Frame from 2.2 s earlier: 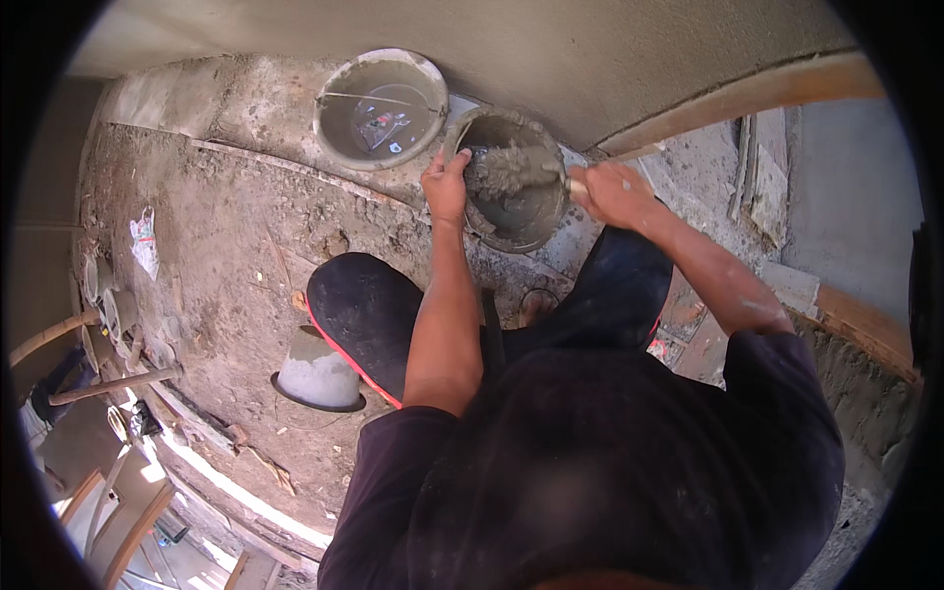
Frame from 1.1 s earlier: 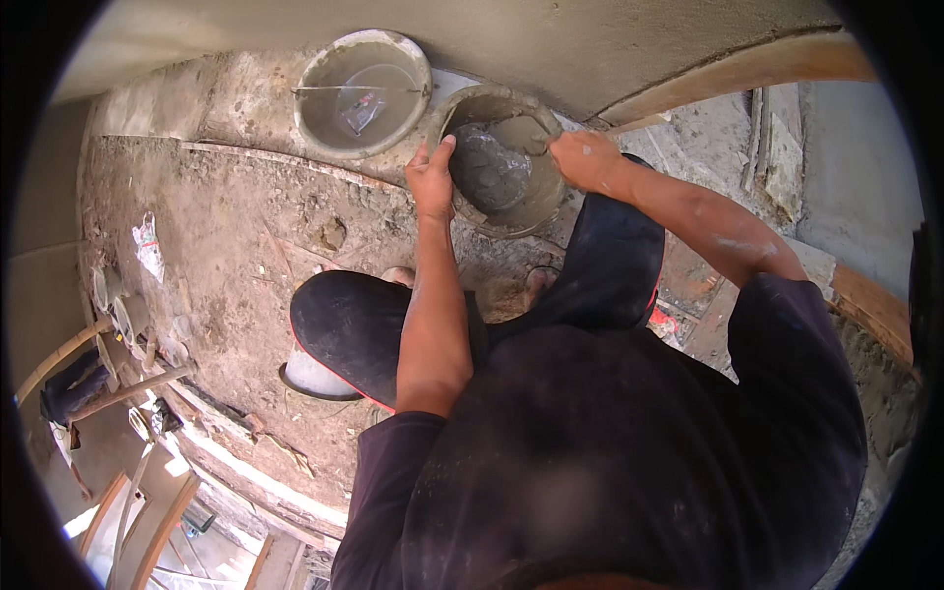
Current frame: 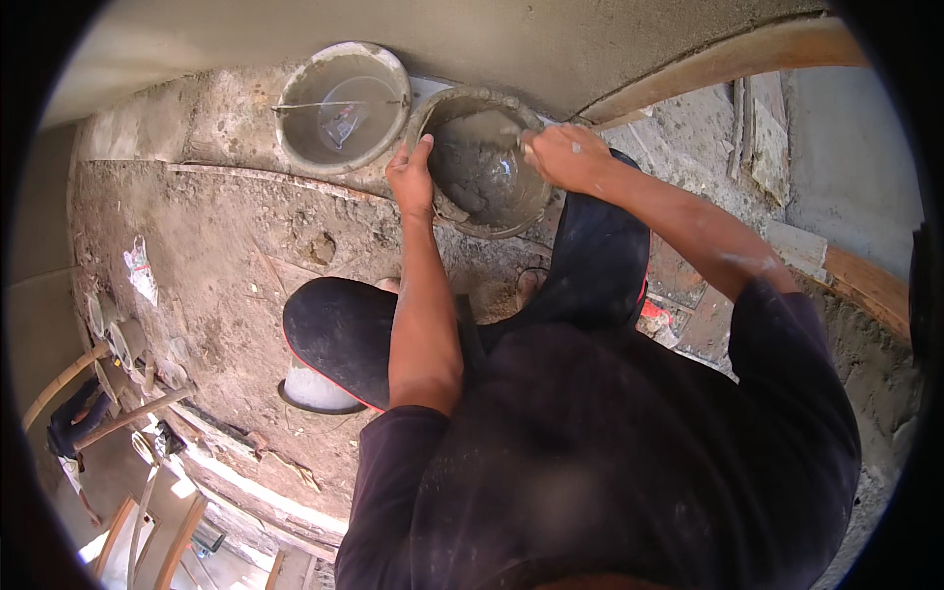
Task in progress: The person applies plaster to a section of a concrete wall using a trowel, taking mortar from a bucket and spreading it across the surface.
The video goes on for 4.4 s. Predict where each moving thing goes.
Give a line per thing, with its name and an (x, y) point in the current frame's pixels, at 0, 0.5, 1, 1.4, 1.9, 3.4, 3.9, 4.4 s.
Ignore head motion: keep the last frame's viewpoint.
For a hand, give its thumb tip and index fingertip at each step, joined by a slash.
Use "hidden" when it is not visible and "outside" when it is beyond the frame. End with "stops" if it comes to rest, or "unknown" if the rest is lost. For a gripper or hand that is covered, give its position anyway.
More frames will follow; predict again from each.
mortar-coated plastic bucket: (482, 162) (484, 160) (485, 164) (482, 166) (502, 168) stops
steel trowel with wooden handle: (510, 139) (511, 155) (576, 160) (501, 136) (519, 117) (536, 170) (518, 126) (530, 123)
left hand: (428, 140)/(426, 132) (432, 135)/(429, 130) (424, 133)/(420, 132) (410, 141)/(420, 145) (456, 131)/(455, 126) (457, 129)/(453, 117) (449, 130)/(441, 119) (458, 127)/(453, 116)
right hand: (536, 179)/(543, 173) (556, 161)/(553, 158) (579, 196)/(584, 201) (515, 180)/(525, 165) (553, 131)/(555, 129) (561, 196)/(564, 184) (545, 170)/(545, 171) (550, 169)/(553, 171)

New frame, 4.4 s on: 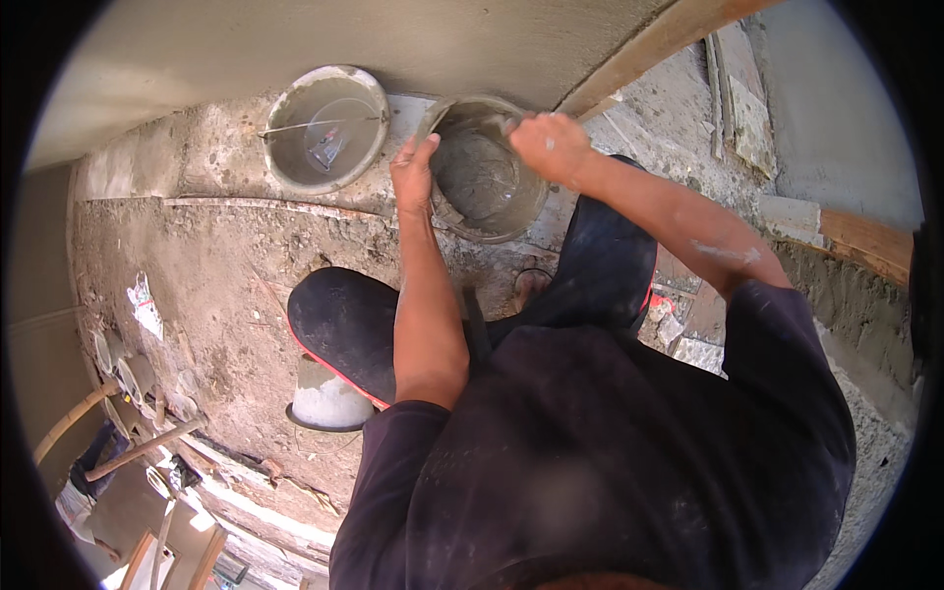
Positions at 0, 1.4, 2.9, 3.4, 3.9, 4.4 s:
mortar-coated plastic bucket: (482, 168) (474, 168) hidden hidden hidden (854, 83)
steel trowel with wooden handle: (503, 124) (527, 187) hidden hidden hidden hidden
left hand: (434, 137)/(429, 127) (430, 165)/(424, 170) unknown
right hand: (528, 166)/(531, 168) (559, 257)/(557, 232) unknown

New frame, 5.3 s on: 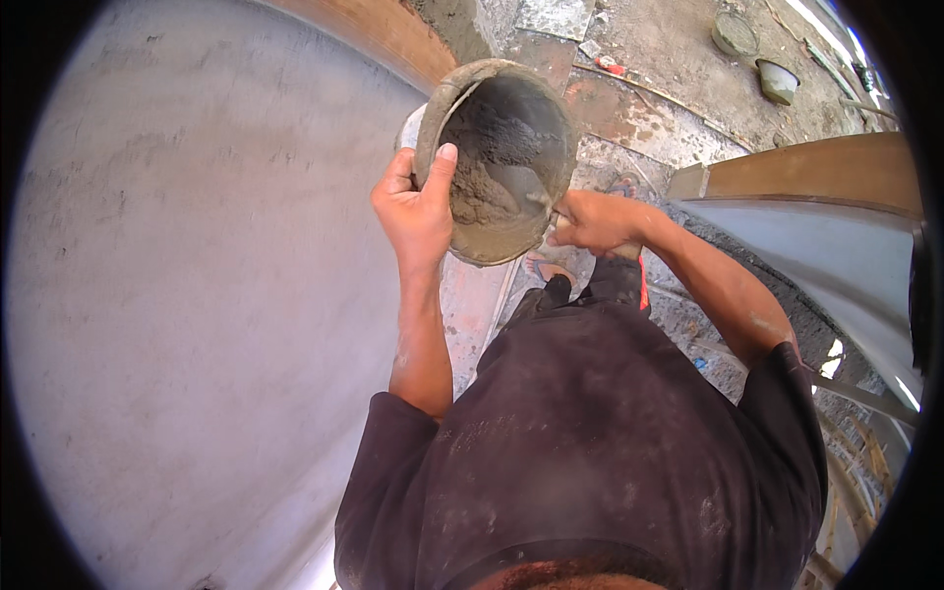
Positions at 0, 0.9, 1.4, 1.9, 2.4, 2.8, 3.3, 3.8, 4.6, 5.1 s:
mortar-coated plastic bucket: (491, 161) (453, 197) (426, 271) (442, 264) (425, 241) (432, 146) (422, 149) (436, 163) (432, 256) (438, 204)
steel trowel with wooden handle: (531, 195) (534, 108) outside (416, 45) (420, 157) (499, 149) (453, 206) (471, 177) outside outside
left hand: (448, 150)/(446, 164) (391, 214)/(400, 217) (380, 295)/(388, 298) (394, 291)/(403, 293) (375, 252)/(387, 264) (384, 149)/(384, 171) (377, 156)/(379, 168) (368, 188)/(382, 203) (388, 287)/(398, 290) (393, 234)/(402, 238)
right hand: (554, 241)/(558, 229) (543, 168)/(550, 178) outside (387, 67)/(395, 68) (463, 179)/(467, 170) (524, 171)/(528, 167) (480, 235)/(500, 238) (489, 220)/(500, 224) outside outside

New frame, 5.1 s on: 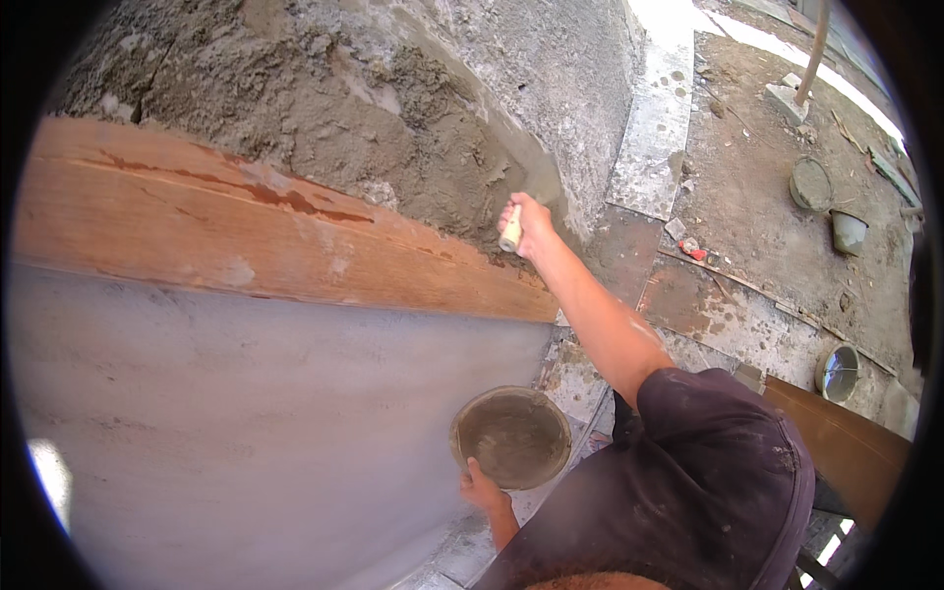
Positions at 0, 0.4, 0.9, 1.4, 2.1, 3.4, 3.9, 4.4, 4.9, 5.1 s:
mortar-coated plastic bucket: (510, 438) (521, 452) (499, 472) (500, 501) (488, 470) (490, 473) (505, 501) (510, 449) (567, 399) (572, 390)
steel trowel with wooden handle: (521, 198) (402, 121) (550, 120) (484, 244) (532, 404) (702, 454) (463, 109) (650, 200) (395, 46) (455, 73)
left hand: (470, 462)/(477, 462) (472, 479)/(481, 479) (458, 493)/(468, 496) (460, 518)/(470, 520) (452, 473)/(450, 486) (447, 492)/(463, 490) (464, 520)/(478, 519) (470, 469)/(485, 479) (519, 450)/(532, 443) (530, 454)/(544, 444)
right hand: (511, 197)/(513, 204) (362, 118)/(365, 126) (525, 146)/(526, 150) (510, 284)/(518, 275) (571, 447)/(575, 438) (642, 489)/(632, 471) (495, 182)/(506, 172) (668, 251)/(681, 244) (447, 33)/(471, 55) (494, 66)/(507, 68)

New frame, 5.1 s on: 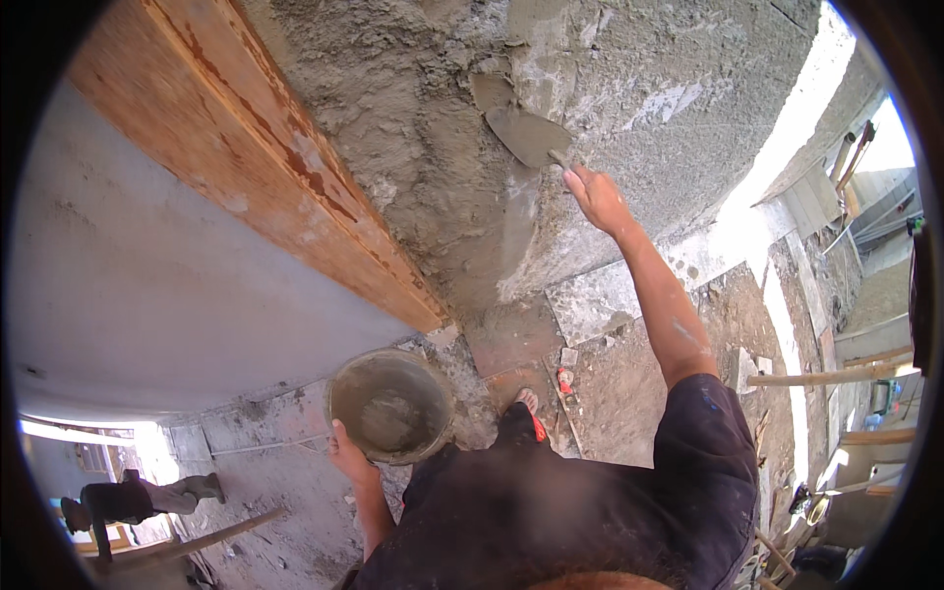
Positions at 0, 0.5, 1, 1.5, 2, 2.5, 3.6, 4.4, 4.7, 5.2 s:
mortar-coated plastic bucket: (391, 406) (390, 420) (404, 419) (420, 404) (413, 415) (414, 414) (414, 432) (428, 389) (453, 340) (438, 325)
steel trowel with wooden handle: (540, 145) (499, 241) (536, 141) (515, 140) (479, 144) (541, 202) (557, 169) (591, 88) (511, 323) (478, 327)
left hand: (332, 422)/(345, 421) (346, 436)/(362, 443) (358, 438)/(376, 448) (371, 424)/(389, 444) (367, 430)/(384, 442) (367, 437)/(384, 445) (367, 452)/(389, 469) (379, 396)/(394, 412) (409, 334)/(411, 344) (408, 314)/(406, 327)
right hand: (567, 174)/(574, 180) (518, 256)/(530, 248) (572, 165)/(582, 158) (557, 159)/(567, 170) (535, 159)/(549, 168) (573, 214)/(584, 207) (569, 206)/(579, 202) (603, 132)/(605, 148) (565, 325)/(558, 307) (518, 349)/(510, 326)

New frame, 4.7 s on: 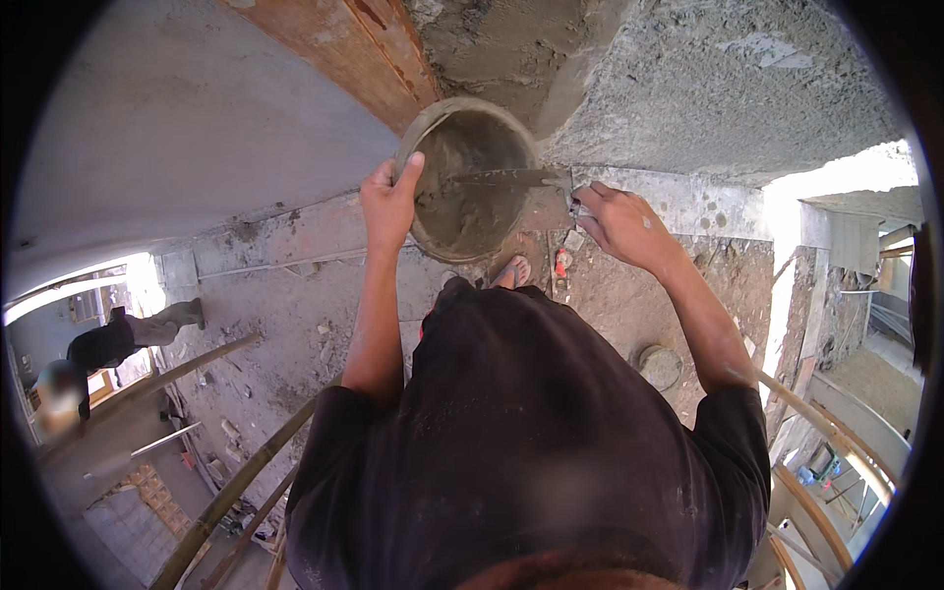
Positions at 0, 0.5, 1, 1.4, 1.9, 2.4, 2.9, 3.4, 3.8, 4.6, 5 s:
mortar-coated plastic bucket: (466, 178) (454, 154) (400, 194) (378, 187) (308, 224) (292, 239) (380, 213) (448, 297) (493, 367) (571, 387) (581, 386)
steel trowel with wooden handle: (534, 178) (497, 172) (417, 234) (362, 239) (662, 375) (474, 143) outside (682, 211) (601, 132) (561, 62) (623, 47)
left hand: (419, 160)/(419, 172) (423, 135)/(417, 149) (390, 182)/(365, 196) (327, 171)/(325, 181) (259, 218)/(270, 219) (248, 246)/(261, 246) (325, 211)/(338, 219) (402, 333)/(420, 339) (462, 408)/(478, 406) (569, 439)/(567, 429) (590, 434)/(593, 424)
right hand: (591, 202)/(589, 181) (533, 208)/(532, 182) (420, 272)/(426, 274) (371, 276)/(362, 271) (494, 256)/(564, 262) (435, 182)/(455, 170) (632, 21)/(651, 13) (679, 228)/(677, 239) (616, 175)/(618, 164) (588, 98)/(591, 82) (642, 112)/(640, 102)

